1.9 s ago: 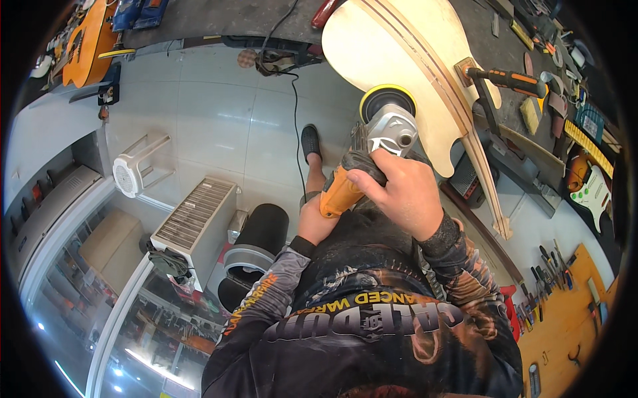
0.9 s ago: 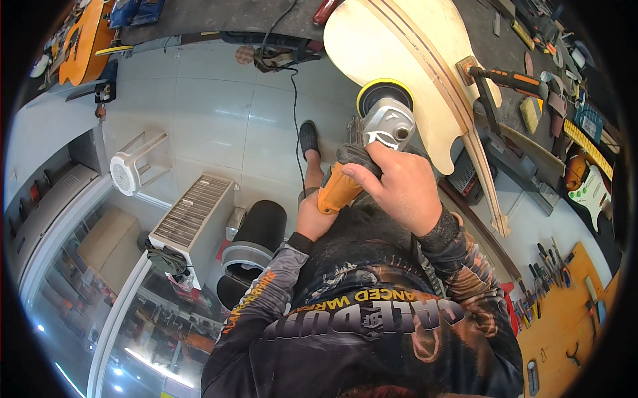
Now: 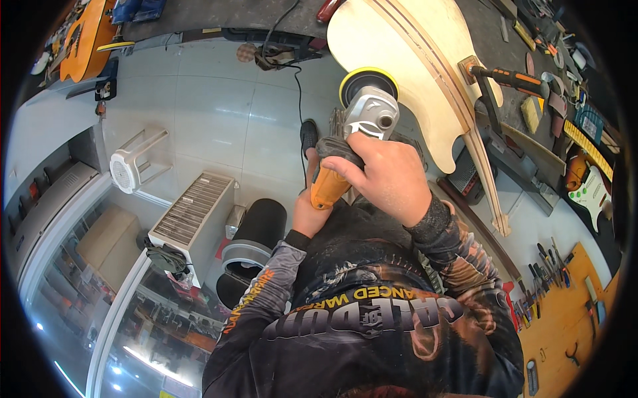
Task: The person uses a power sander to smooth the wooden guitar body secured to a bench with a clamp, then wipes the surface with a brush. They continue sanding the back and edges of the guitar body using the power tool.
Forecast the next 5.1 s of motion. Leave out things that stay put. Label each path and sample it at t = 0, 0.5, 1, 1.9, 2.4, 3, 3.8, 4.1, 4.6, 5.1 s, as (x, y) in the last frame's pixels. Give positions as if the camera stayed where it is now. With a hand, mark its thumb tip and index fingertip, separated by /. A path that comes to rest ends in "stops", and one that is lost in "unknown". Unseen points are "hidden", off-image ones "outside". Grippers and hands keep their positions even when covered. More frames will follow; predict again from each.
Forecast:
orange and silver power sander: (350, 141) (326, 130) (350, 134) (331, 133) (345, 135) (347, 130) (331, 131) (360, 136) (347, 132) (331, 130)
right hand: (327, 164)/(360, 158) (293, 162)/(328, 150) (331, 162)/(361, 152) (329, 173)/(362, 158) (344, 174)/(376, 161) (349, 164)/(378, 150) (329, 168)/(356, 147) (365, 168)/(392, 157) (350, 168)/(377, 151) (329, 164)/(357, 145)

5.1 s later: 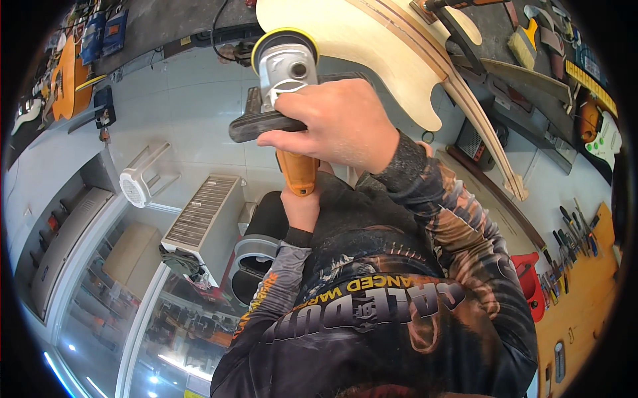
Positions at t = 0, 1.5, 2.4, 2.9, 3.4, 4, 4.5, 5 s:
orange and silver power sander: (291, 109) (310, 108) (321, 109) (299, 110) (335, 112) (329, 114) (328, 109) (318, 100)
left hand: (316, 182)/(309, 176) (323, 181)/(316, 174) (327, 185)/(320, 175) (318, 186)/(313, 177) (324, 184)/(318, 174) (298, 182)/(294, 172) (286, 176)/(284, 165) (277, 168)/(275, 158)
right hand: (269, 142)/(301, 116) (280, 132)/(314, 112) (293, 133)/(331, 118) (264, 136)/(300, 118) (318, 134)/(353, 126) (313, 138)/(346, 132) (309, 132)/(347, 131) (297, 119)/(332, 118)

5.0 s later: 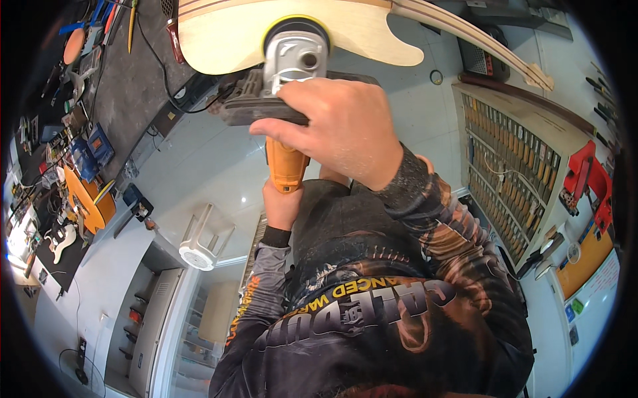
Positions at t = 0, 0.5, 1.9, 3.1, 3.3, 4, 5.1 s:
orange and silver power sander: (292, 101) (288, 110) (264, 110) (294, 101) (278, 96) (306, 173) (360, 225)
left hand: (300, 182)/(294, 173) (292, 186)/(287, 177) (283, 180)/(278, 175) (270, 174)/(266, 167) (264, 169)/(259, 162) (244, 193)/(243, 181) unknown
right hand: (261, 133)/(298, 111) (260, 144)/(297, 125) (243, 156)/(279, 131) (267, 135)/(313, 125) (251, 132)/(295, 119) (300, 217)/(317, 208) (345, 232)/(355, 222)

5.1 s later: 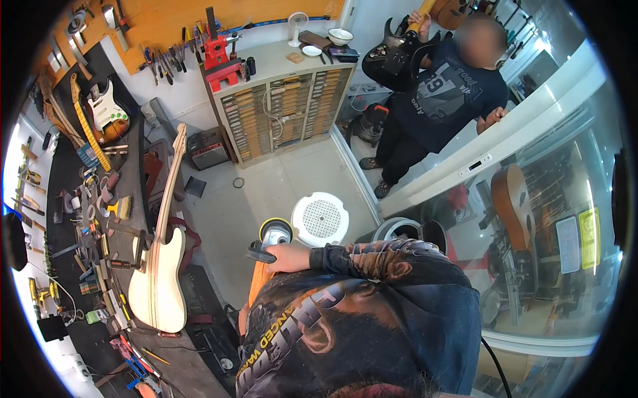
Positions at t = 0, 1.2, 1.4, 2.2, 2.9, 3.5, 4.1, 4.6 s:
orange and silver power sander: (267, 259) (291, 253) (298, 250) (304, 258) (303, 255) (301, 257) (305, 257) (306, 262)
right hand: (268, 270)/(270, 261) (284, 252)/(289, 247) (299, 232)/(304, 231) (302, 242)/(308, 238) (298, 247)/(305, 247) (296, 250)/(303, 249) (299, 248)/(306, 246) (302, 247)/(308, 244)

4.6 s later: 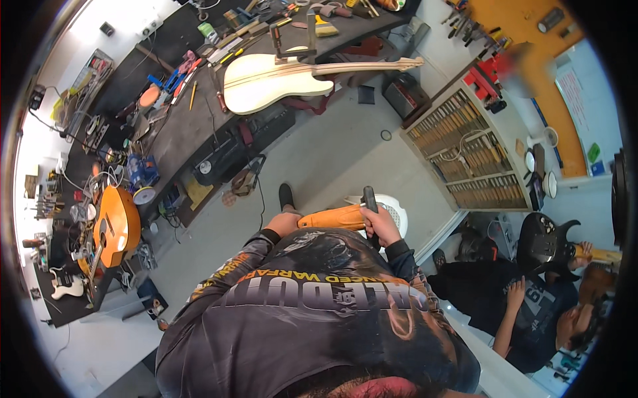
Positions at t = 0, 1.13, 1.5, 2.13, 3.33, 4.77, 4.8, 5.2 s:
orange and silver power sander: (344, 217) (341, 211) (357, 214) (349, 209) (290, 166) (267, 146) stops
right hand: (361, 208)/(365, 213) (353, 204)/(355, 208) (359, 204)/(361, 208) (359, 201)/(360, 207) (281, 153)/(291, 155) (255, 131)/(268, 128) stops

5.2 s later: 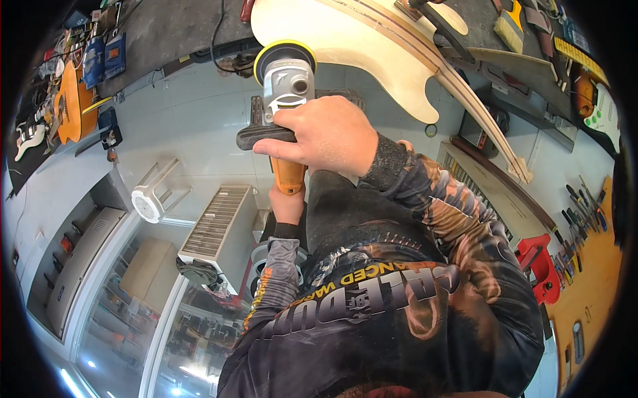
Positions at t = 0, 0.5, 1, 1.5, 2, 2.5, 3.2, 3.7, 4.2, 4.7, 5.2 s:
orange and silver power sander: (287, 115) (299, 112) (297, 113) (295, 114) (306, 111) (327, 113) (314, 114) (304, 111) (293, 113) (306, 113) (304, 110)
left hand: (301, 180)/(295, 177) (308, 179)/(302, 174) (310, 180)/(303, 173) (310, 181)/(304, 174) (314, 180)/(307, 172) (319, 180)/(313, 171) (317, 182)/(311, 172) stops
right hand: (261, 153)/(292, 131) (277, 149)/(306, 129) (276, 149)/(308, 128) (274, 150)/(307, 129) (284, 143)/(323, 126) (310, 142)/(351, 132) (292, 143)/(333, 127) (278, 142)/(317, 125) (261, 145)/(302, 125) (273, 140)/(315, 124) (275, 144)/(312, 125)

